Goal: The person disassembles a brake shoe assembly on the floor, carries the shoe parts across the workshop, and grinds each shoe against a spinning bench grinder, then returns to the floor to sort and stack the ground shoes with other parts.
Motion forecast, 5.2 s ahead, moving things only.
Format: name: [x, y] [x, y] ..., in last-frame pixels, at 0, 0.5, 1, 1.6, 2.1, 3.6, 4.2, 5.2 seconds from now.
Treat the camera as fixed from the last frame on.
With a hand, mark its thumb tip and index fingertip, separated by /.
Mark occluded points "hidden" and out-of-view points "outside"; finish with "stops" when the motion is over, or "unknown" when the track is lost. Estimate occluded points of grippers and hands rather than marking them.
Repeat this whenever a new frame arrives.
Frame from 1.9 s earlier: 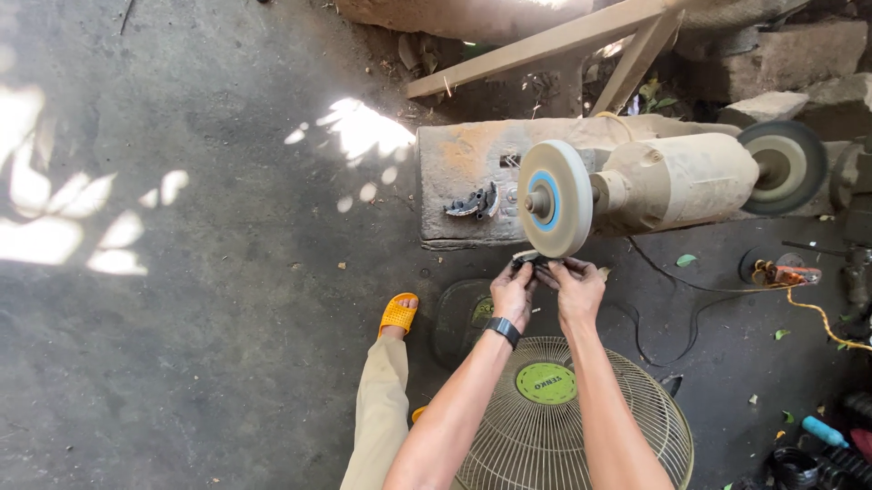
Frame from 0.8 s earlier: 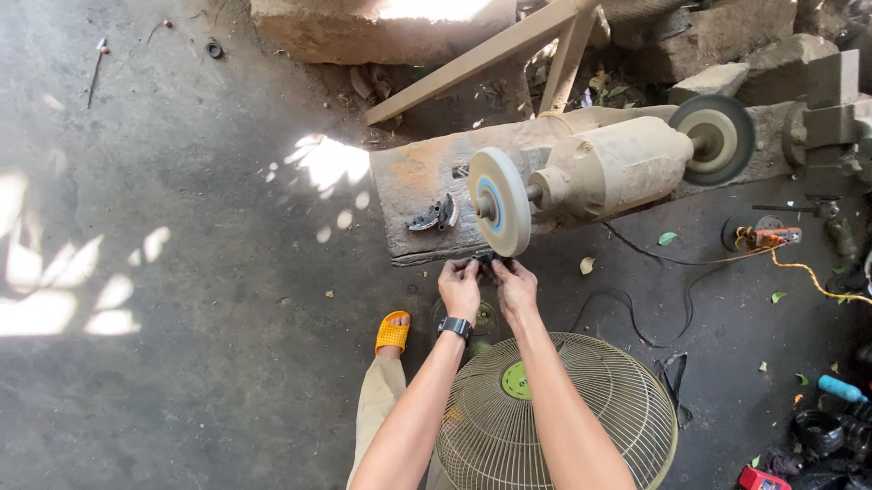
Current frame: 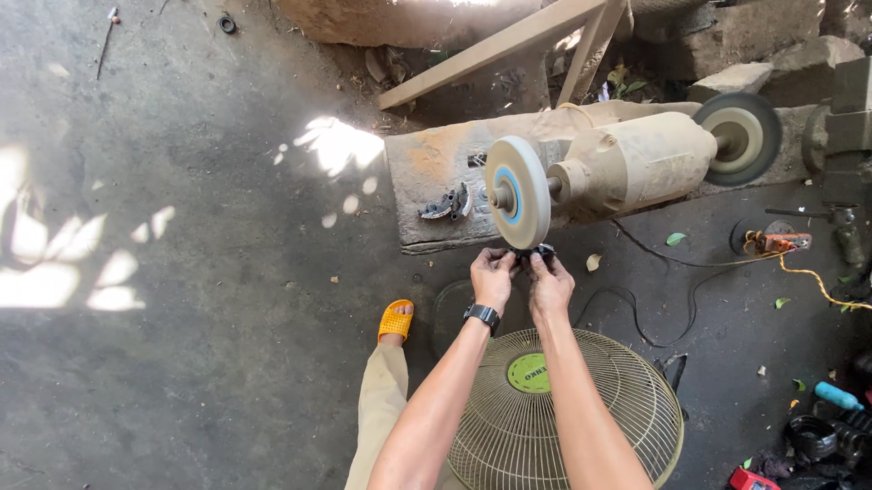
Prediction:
curved metal brake shoe: [523, 255] [522, 256] [518, 255] [485, 273] [464, 281] [425, 209] stops
curved metal brake shoe: [436, 208] [436, 208] [436, 208] [436, 208] [436, 208] [507, 265] [518, 259] [507, 251]
left hand: [508, 253]/[507, 252] [502, 256]/[500, 255] [505, 261]/[502, 261] [476, 295]/[469, 292] [440, 248]/[437, 233] [499, 266]/[499, 256] [509, 258]/[513, 252] [502, 251]/[505, 246]
right hand: [533, 255]/[533, 247] [526, 255]/[524, 250] [529, 253]/[526, 247] [493, 279]/[485, 267] [467, 277]/[467, 279] [525, 268]/[522, 264] [536, 262]/[534, 257] [527, 257]/[527, 253]

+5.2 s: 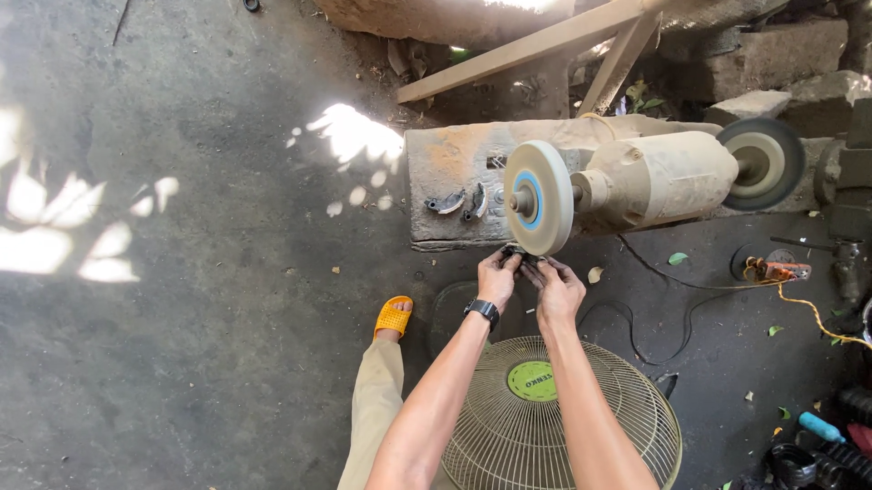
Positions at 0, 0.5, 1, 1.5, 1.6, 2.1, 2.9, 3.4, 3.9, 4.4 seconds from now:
curved metal brake shoe: [523, 256] [532, 259] [539, 261] [533, 262] [536, 263] [537, 262] [529, 260] [525, 259] [510, 260] [500, 297]
left hand: [518, 255]/[521, 250] [526, 257]/[529, 252] [531, 259]/[535, 253] [525, 258]/[529, 251] [527, 259]/[531, 252] [525, 261]/[527, 251] [522, 263]/[524, 254] [520, 262]/[520, 254] [507, 272]/[505, 260] [490, 305]/[487, 276]
right hand: [544, 264]/[545, 259] [551, 266]/[552, 261] [556, 268]/[557, 263] [551, 268]/[551, 265] [553, 269]/[553, 266] [551, 266]/[554, 262] [550, 261]/[555, 258] [546, 261]/[552, 257] [535, 268]/[543, 263] [500, 308]/[500, 293]

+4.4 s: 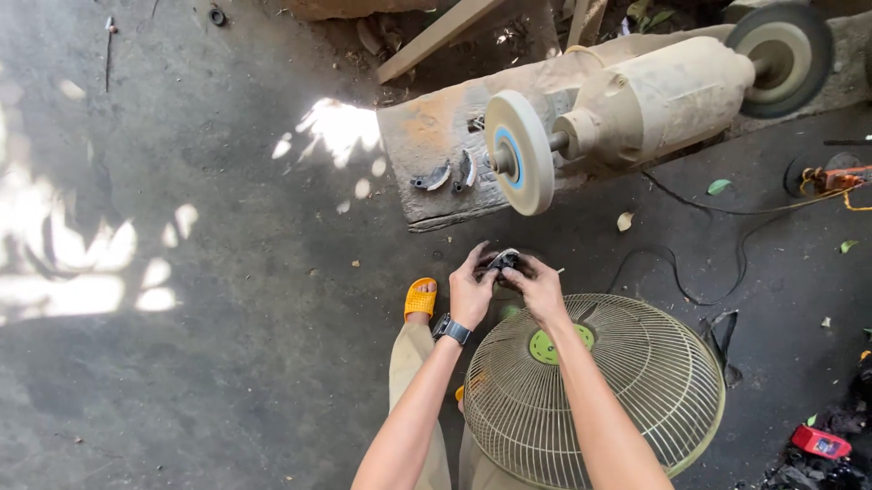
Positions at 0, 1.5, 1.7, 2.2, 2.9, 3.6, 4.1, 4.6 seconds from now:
curved metal brake shoe: [505, 260] [531, 221] [534, 219] [540, 218] [542, 220] [515, 228] [450, 272] [456, 175]
left hand: [495, 270]/[488, 242] [511, 218]/[508, 217] [515, 217]/[513, 216] [518, 220]/[517, 219] [520, 222]/[519, 221] [506, 241]/[501, 240] [440, 252]/[457, 255] [456, 187]/[444, 165]
right hand: [507, 271]/[506, 256] [536, 221]/[535, 210] [540, 221]/[540, 210] [544, 221]/[543, 215] [546, 221]/[543, 213] [524, 225]/[517, 223] [577, 215]/[581, 196] [509, 262]/[506, 254]

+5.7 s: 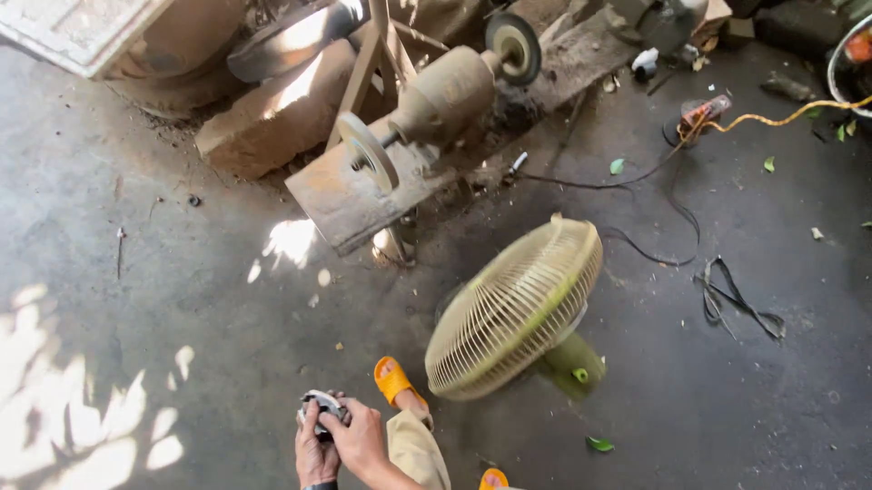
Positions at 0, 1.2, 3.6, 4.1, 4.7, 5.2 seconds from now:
curved metal brake shoe: [322, 412] [404, 423] hidden outside hidden hidden
curved metal brake shoe: [324, 407] [409, 418] outside outside outside hidden
curved metal brake shoe: [315, 415] [396, 425] hidden outside outside hidden
left hand: [311, 403]/[320, 392] [407, 419]/[400, 407] unknown
right hand: [325, 414]/[337, 404] [447, 330]/[453, 320] outside outside outside unknown

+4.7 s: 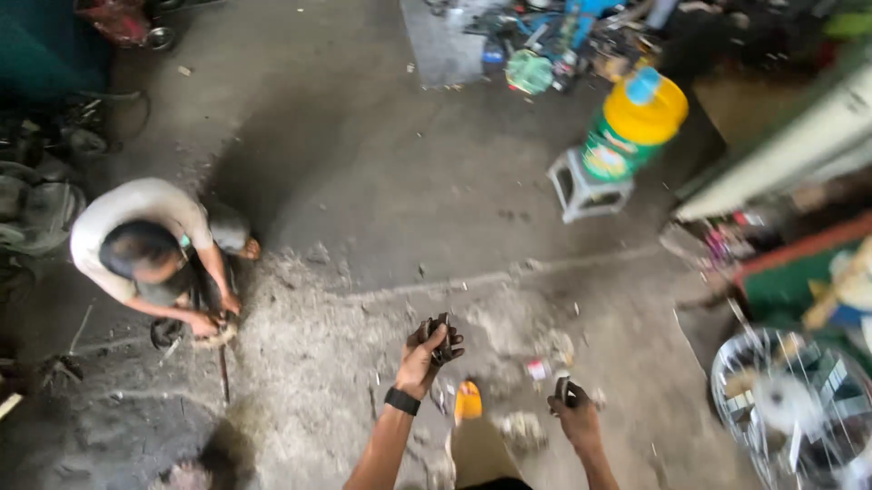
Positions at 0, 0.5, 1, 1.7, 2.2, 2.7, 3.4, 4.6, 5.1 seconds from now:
curved metal brake shoe: [437, 340] [367, 57] outside outside outside outside outside outside outside
curved metal brake shoe: [567, 393] [413, 61] outside outside outside outside outside outside outside
curved metal brake shoe: [432, 339] [362, 57] outside outside outside outside outside outside outside
left hand: [440, 334]/[444, 328] [360, 51]/[365, 51] outside outside outside outside outside outside outside
right hand: [551, 398]/[556, 394] [407, 69]/[413, 60] outside outside outside outside outside outside outside

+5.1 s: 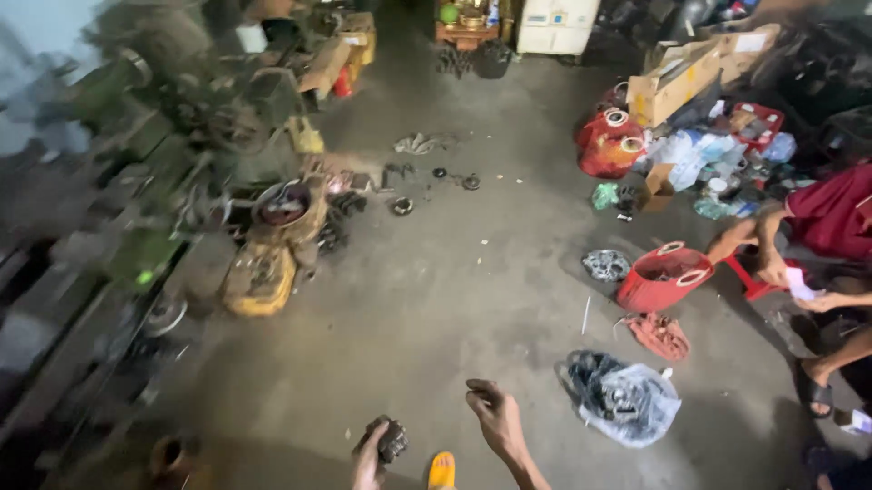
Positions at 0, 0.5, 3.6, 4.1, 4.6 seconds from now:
curved metal brake shoe: [386, 438] [484, 235] hidden hidden [460, 84]
curved metal brake shoe: [481, 395] [552, 227] [415, 25] hidden hidden
curved metal brake shoe: [380, 437] [480, 233] hidden hidden [462, 84]
left hand: [385, 422]/[385, 419] [482, 225]/[480, 227] unknown
right hand: [471, 400]/[471, 386] [549, 225]/[546, 223] [415, 25]/[415, 29] unknown

